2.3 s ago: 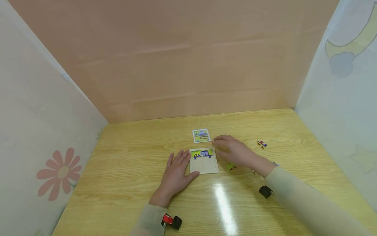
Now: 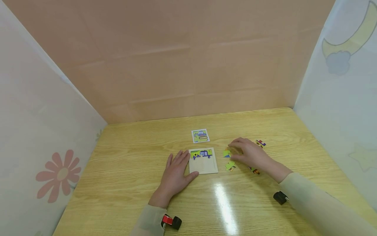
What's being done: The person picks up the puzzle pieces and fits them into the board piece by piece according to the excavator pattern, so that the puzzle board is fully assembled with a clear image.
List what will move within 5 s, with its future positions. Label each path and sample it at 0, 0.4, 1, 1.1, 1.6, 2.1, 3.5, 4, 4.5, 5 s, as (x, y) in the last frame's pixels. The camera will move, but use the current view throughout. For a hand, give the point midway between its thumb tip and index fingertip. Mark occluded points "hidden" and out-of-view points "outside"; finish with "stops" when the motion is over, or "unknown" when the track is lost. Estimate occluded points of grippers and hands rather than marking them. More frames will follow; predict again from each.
right hand: (233, 153) (233, 153) (242, 151) (243, 150) (250, 149) (253, 150) (248, 156) stops

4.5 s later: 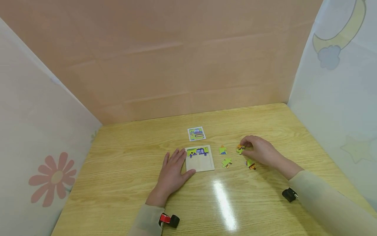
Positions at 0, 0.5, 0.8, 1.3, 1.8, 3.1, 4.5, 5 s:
green and orange puzzle piece: (240, 149) (241, 149) (241, 149) (240, 149) (240, 149) (240, 148) (225, 145) (210, 148)
right hand: (245, 151) (246, 151) (246, 151) (245, 149) (245, 149) (244, 148) (231, 144) (216, 146)

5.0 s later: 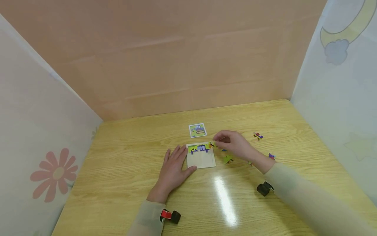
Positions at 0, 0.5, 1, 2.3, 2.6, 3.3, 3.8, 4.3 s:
green and orange puzzle piece: (211, 145) (201, 150) (196, 153) (192, 156) stops
right hand: (217, 143) (206, 147) (200, 150) (197, 155) (197, 156) (197, 156) (197, 156) (198, 151)

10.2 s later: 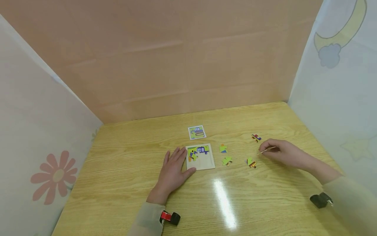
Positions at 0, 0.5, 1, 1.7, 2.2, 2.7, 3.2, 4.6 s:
purple, red and green puzzle piece: (265, 151) (249, 149) (228, 145) (209, 152) (202, 155) (200, 158) stops
right hand: (267, 154) (251, 149) (233, 145) (212, 149) (205, 154) (203, 156) stops

